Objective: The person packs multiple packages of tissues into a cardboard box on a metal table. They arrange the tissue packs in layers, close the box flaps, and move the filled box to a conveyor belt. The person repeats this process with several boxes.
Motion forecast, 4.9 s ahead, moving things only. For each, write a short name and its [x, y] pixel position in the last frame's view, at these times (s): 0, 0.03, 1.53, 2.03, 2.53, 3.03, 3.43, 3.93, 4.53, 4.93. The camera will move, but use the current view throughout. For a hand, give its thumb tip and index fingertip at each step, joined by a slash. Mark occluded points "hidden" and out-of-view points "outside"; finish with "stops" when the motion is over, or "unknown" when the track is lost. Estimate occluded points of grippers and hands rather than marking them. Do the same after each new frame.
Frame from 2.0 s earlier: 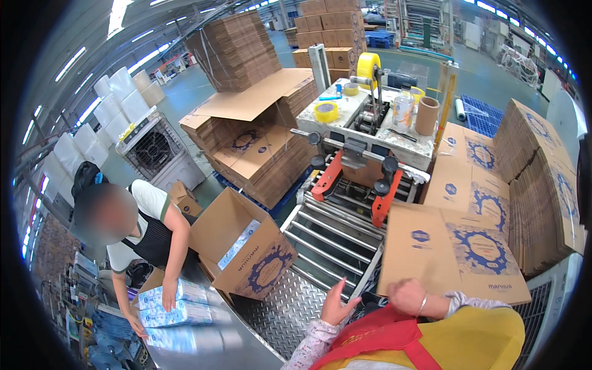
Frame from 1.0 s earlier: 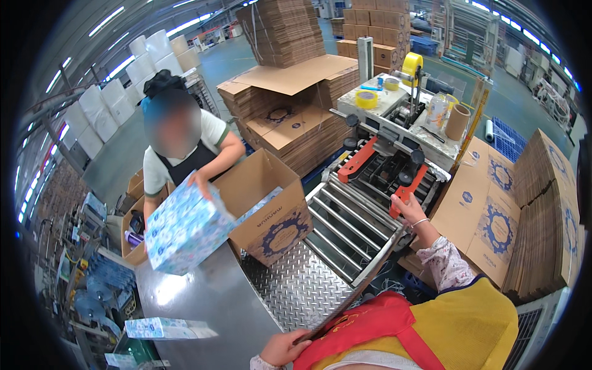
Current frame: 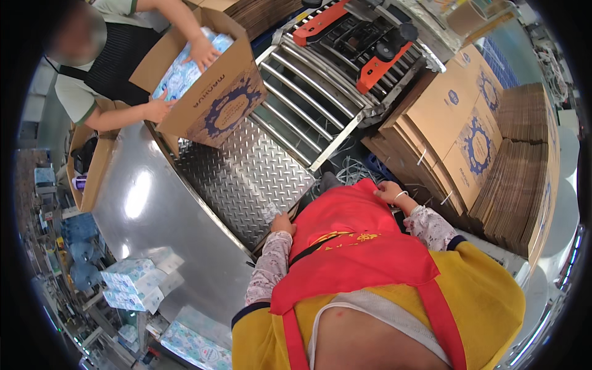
brown printed cardboard box: [310, 199] [311, 200] [311, 96] [315, 113] [260, 161] [255, 159] [276, 139] [265, 182] [278, 167] [278, 155]
left hand: [296, 226]/[287, 217] [296, 226]/[286, 217] [201, 217]/[191, 212] [241, 218]/[244, 210] [236, 190]/[219, 184] [226, 200]/[194, 172] [230, 177]/[211, 174] [200, 228]/[193, 227] [222, 186]/[196, 173] [209, 191]/[198, 179]
right hand: [372, 190]/[378, 185] [373, 194]/[379, 188] [416, 25]/[415, 24] [331, 82]/[337, 61] [304, 178]/[298, 128] [198, 91]/[198, 80] [241, 136]/[228, 123] [324, 114]/[329, 125] [284, 133]/[273, 97] [321, 83]/[331, 78]

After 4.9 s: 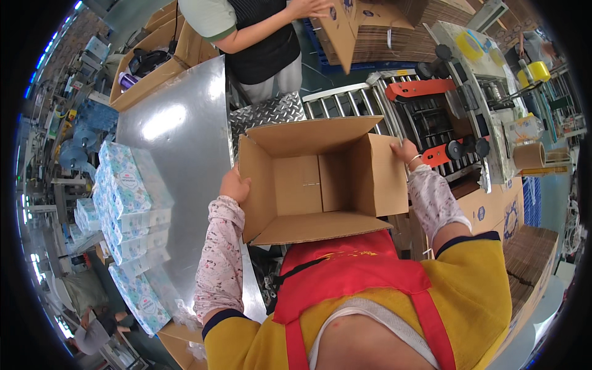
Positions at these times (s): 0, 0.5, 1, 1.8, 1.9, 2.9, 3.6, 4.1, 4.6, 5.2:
brown printed cardboard box: [319, 183] [293, 199] [309, 186] stops
bunch of three blue floral tissue packs: [122, 196] [122, 196] [122, 196] [129, 192] [141, 202] [144, 222] [283, 226] [295, 201] [299, 206] [284, 226]
left hand: [248, 181]/[242, 164] [235, 208]/[227, 199] [127, 233]/[118, 237] [116, 216]/[126, 206] [131, 229]/[138, 219] [159, 274]/[147, 268] [290, 282]/[260, 255] [301, 254]/[272, 241] [304, 242]/[269, 223] [207, 258]/[196, 258]
right hand: [389, 144]/[399, 144] [346, 177]/[345, 170] [199, 190]/[200, 183] [122, 166]/[130, 169] [133, 173]/[142, 173] [200, 208]/[173, 179] [300, 192]/[281, 168] [307, 214]/[323, 219] [304, 230]/[310, 237] [324, 187]/[331, 192]

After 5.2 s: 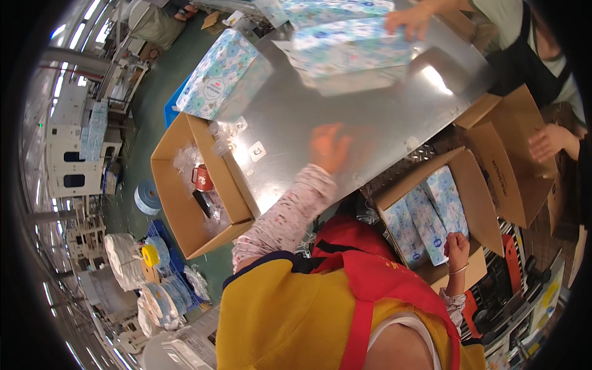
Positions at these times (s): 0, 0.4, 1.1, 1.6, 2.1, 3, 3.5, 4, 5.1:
bunch of three blue floral tissue packs: [427, 217] [427, 217] [441, 221] [435, 218] stops
bunch of three blue floral tissue packs: hidden hidden [295, 12] [295, 12] [295, 12] [295, 12] [315, 16] [329, 63] [368, 90]
black smartphone: [201, 203] [201, 203] [201, 203] [201, 203] [201, 203] [201, 203] [201, 203] [201, 203] [203, 188]
left hand: [347, 146]/[339, 131] [255, 129]/[240, 124] [427, 222]/[432, 208] [409, 219]/[408, 213] [413, 218]/[411, 212] [253, 39]/[248, 41] [278, 7]/[279, 14] [304, 95]/[294, 82] [216, 190]/[203, 196]
right hand: [450, 233]/[447, 241] [446, 229]/[444, 235] [453, 252]/[452, 253] [449, 250]/[449, 252] [437, 232]/[437, 231] [380, 121]/[380, 120] [365, 21]/[371, 26] [387, 75]/[383, 79] [412, 65]/[412, 74]

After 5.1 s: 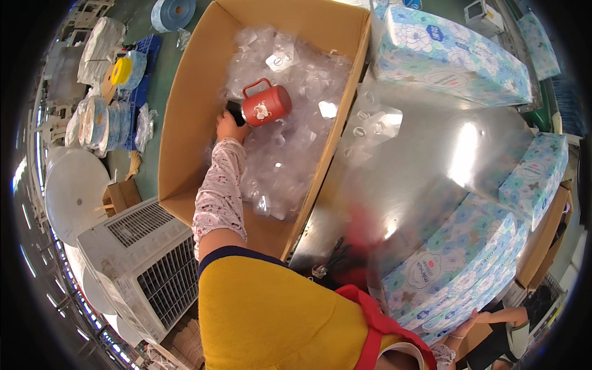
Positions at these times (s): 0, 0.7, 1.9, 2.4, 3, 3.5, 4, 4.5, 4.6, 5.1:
bunch of three blue floral tissue packs: [455, 268] [457, 261] [458, 263] [503, 290] [502, 288] [488, 306] outside outside [383, 367] [393, 347]
red mug with handle: [266, 105] [309, 85] [323, 120] [323, 120] [323, 120] hidden hidden hidden hidden hidden
black smartphone: [236, 113] [232, 127] [232, 127] [232, 127] [232, 127] [232, 127] [232, 127] hidden hidden hidden
left hand: [248, 123]/[226, 110] [311, 103]/[301, 80] [475, 260]/[460, 206] [448, 332]/[514, 269] [440, 313]/[498, 240] [422, 287]/[453, 266] outside [393, 367]/[410, 362] [391, 365]/[406, 360] [385, 364]/[398, 360]
right hand: [476, 311]/[471, 296] [478, 307]/[471, 289] [491, 285]/[484, 270] [481, 323]/[487, 304] [455, 317]/[464, 308] [438, 340]/[456, 328] outside outside outside/[361, 365] [370, 341]/[363, 335]

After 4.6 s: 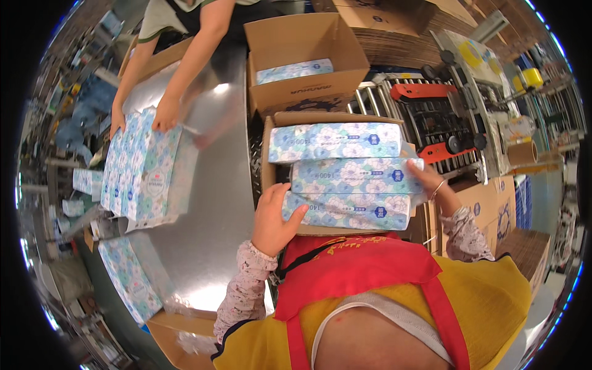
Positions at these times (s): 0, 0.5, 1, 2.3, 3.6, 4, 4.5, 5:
brown printed cardboard box: [338, 176] [338, 176] [338, 176] [309, 165] [466, 111] [466, 111] [466, 111] hidden
brown printed cardboard box: [486, 215] [486, 215] [486, 215] [486, 215] [486, 215] [481, 230] [489, 244] [560, 232]
bunch of three blue floral tissue packs: [347, 176] [320, 173] [319, 167] [320, 154] hidden hidden hidden hidden
left hand: [303, 207]/[288, 186] [317, 204]/[307, 183] [315, 196]/[306, 165] [295, 190]/[278, 152] [381, 119]/[371, 119] [343, 192]/[338, 192] [358, 188]/[355, 181] [426, 182]/[434, 172]
right hand: [407, 161]/[401, 159] [354, 178]/[362, 178] [351, 215]/[357, 195] [344, 142]/[352, 129] [424, 160]/[437, 149] [431, 212]/[439, 200] [439, 227]/[443, 219] [500, 219]/[514, 205]

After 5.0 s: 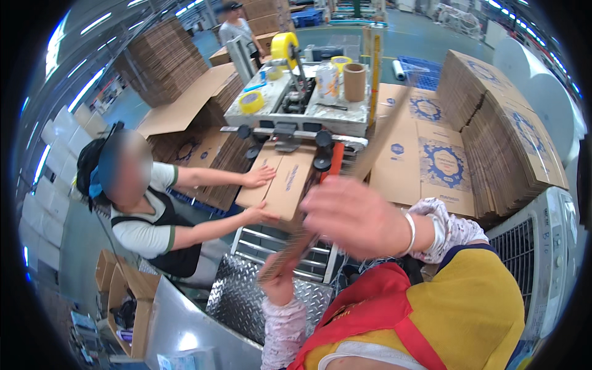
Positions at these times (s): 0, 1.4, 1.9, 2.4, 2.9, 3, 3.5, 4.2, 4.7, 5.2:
brown printed cardboard box: [347, 180] [256, 311] [263, 299] [264, 298] [262, 309] [270, 314] [270, 275] [279, 289] [271, 306] [262, 312]
left hand: [294, 260]/[287, 252] [225, 320]/[212, 312] [294, 365]/[290, 337] [256, 318]/[239, 319] [244, 360]/[235, 363] [246, 362]/[235, 362] [244, 321]/[249, 312] [246, 324]/[226, 318] [248, 328]/[233, 329] [269, 340]/[266, 341]
right hand: [333, 229]/[317, 218] [310, 273]/[304, 261] [292, 289]/[288, 283] [253, 302]/[246, 295] [303, 240]/[312, 244] [312, 247]/[322, 255] [294, 259]/[294, 261] [310, 220]/[320, 212] [282, 245]/[282, 246] [209, 242]/[208, 243]

